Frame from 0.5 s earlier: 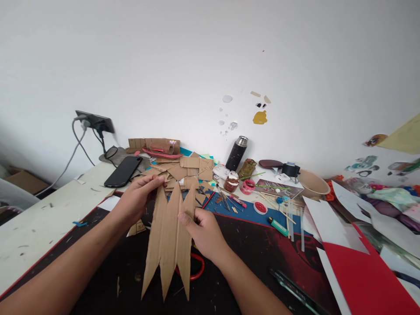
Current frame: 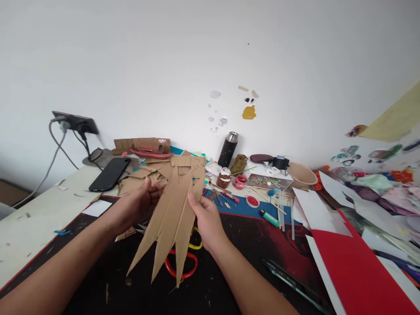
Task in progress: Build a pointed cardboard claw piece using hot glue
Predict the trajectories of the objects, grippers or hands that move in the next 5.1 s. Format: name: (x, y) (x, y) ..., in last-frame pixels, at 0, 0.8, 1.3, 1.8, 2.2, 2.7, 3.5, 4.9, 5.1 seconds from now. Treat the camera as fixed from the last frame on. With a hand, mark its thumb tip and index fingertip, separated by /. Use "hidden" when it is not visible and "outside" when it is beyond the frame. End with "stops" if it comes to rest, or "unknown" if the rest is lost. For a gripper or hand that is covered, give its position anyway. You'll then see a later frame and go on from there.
pointed cardboard claw piece: (172, 217) (166, 215) (157, 191) (154, 177) (153, 179) (151, 179) (149, 180) (129, 172) (129, 172)
right hand: (188, 193)/(182, 203) (198, 184)/(195, 199) (199, 187)/(187, 202) (175, 203)/(167, 209) (189, 191)/(180, 208) (185, 194)/(176, 211) (179, 200)/(174, 217) (172, 224)/(183, 222) (175, 222)/(183, 223)

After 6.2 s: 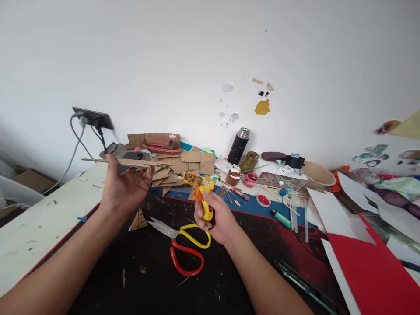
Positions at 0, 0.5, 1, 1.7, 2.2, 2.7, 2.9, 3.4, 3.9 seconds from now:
pointed cardboard claw piece: (131, 162) (140, 167) (143, 169) (141, 167) (143, 168) (143, 168) (140, 168) stops
left hand: (105, 155)/(137, 152) (116, 158)/(148, 157) (117, 160)/(145, 161) (117, 158)/(142, 155) (119, 160)/(146, 157) (119, 160)/(147, 157) (115, 159)/(145, 156) (117, 157)/(143, 155) (119, 152)/(143, 149)
right hand: (201, 190)/(199, 202) (203, 190)/(190, 203) (202, 190)/(189, 202) (205, 190)/(192, 202) (202, 193)/(185, 208) (204, 189)/(189, 205) (200, 189)/(189, 203) (198, 189)/(192, 208) (198, 189)/(193, 209)

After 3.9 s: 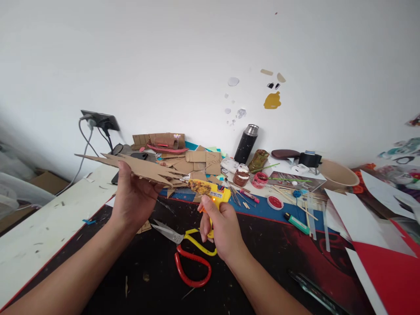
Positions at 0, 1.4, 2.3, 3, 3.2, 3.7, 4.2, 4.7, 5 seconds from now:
pointed cardboard claw piece: (140, 168) (131, 165) (130, 166) (137, 167) stops
left hand: (120, 153)/(146, 149) (119, 156)/(136, 154) (117, 160)/(135, 156) (116, 152)/(143, 151) (115, 153)/(141, 153) (117, 154)/(144, 153) (117, 154)/(145, 151) (114, 157)/(145, 151) (114, 157)/(146, 154)

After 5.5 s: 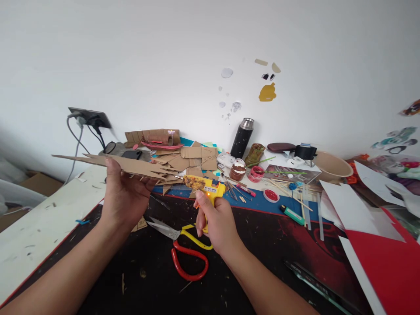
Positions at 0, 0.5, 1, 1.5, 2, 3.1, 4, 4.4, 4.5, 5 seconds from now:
pointed cardboard claw piece: (129, 166) (129, 166) (130, 167) (130, 166) (129, 166) (127, 166) (116, 160) stops
yellow hot glue gun: (205, 187) (206, 187) (206, 187) (206, 187) hidden (205, 187) (179, 215) (168, 231) (167, 229) (171, 228)
left hand: (100, 155)/(136, 148) (101, 154)/(137, 146) (102, 152)/(135, 150) (100, 154)/(136, 150) (102, 150)/(136, 148) (98, 153)/(135, 148) (87, 148)/(121, 148) (93, 146)/(123, 150) (94, 146)/(123, 151) (96, 144)/(125, 152)

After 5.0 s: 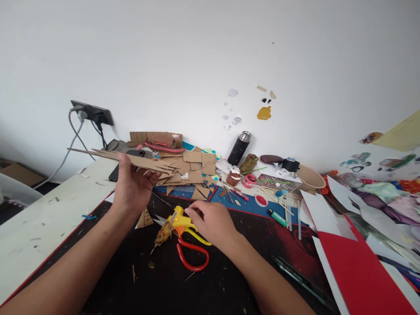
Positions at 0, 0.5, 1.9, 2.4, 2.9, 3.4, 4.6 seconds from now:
pointed cardboard claw piece: (135, 161) (149, 167) (168, 176) (169, 175) (164, 174) (158, 171) (168, 175)
left hand: (120, 146)/(140, 154) (136, 152)/(156, 157) (165, 162)/(177, 163) (168, 168)/(178, 163) (157, 160)/(174, 160) (146, 159)/(168, 160) (166, 165)/(176, 164)
right hand: (185, 210)/(186, 214) (189, 198)/(192, 192) (192, 199)/(192, 196) (194, 199)/(193, 196) (194, 199)/(193, 196) (207, 190)/(204, 195) (188, 200)/(193, 192)

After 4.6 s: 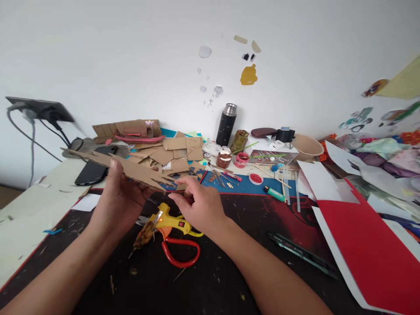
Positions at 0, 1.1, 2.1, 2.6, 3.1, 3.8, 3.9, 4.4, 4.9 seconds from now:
pointed cardboard claw piece: (130, 169) (135, 170) (135, 170) (120, 165) (97, 150) (185, 174) (190, 173) (192, 173) (194, 171)
left hand: (118, 157)/(143, 154) (126, 157)/(147, 156) (127, 161)/(148, 156) (111, 154)/(135, 153) (162, 190)/(117, 141) (130, 176)/(92, 133) (99, 153)/(98, 139) (139, 167)/(159, 184) (165, 183)/(162, 198)
right hand: (168, 194)/(173, 183) (172, 191)/(175, 190) (173, 191)/(174, 189) (179, 185)/(176, 185) (161, 199)/(168, 180) (181, 177)/(190, 197) (189, 170)/(193, 186) (196, 163)/(202, 177) (196, 165)/(202, 177)

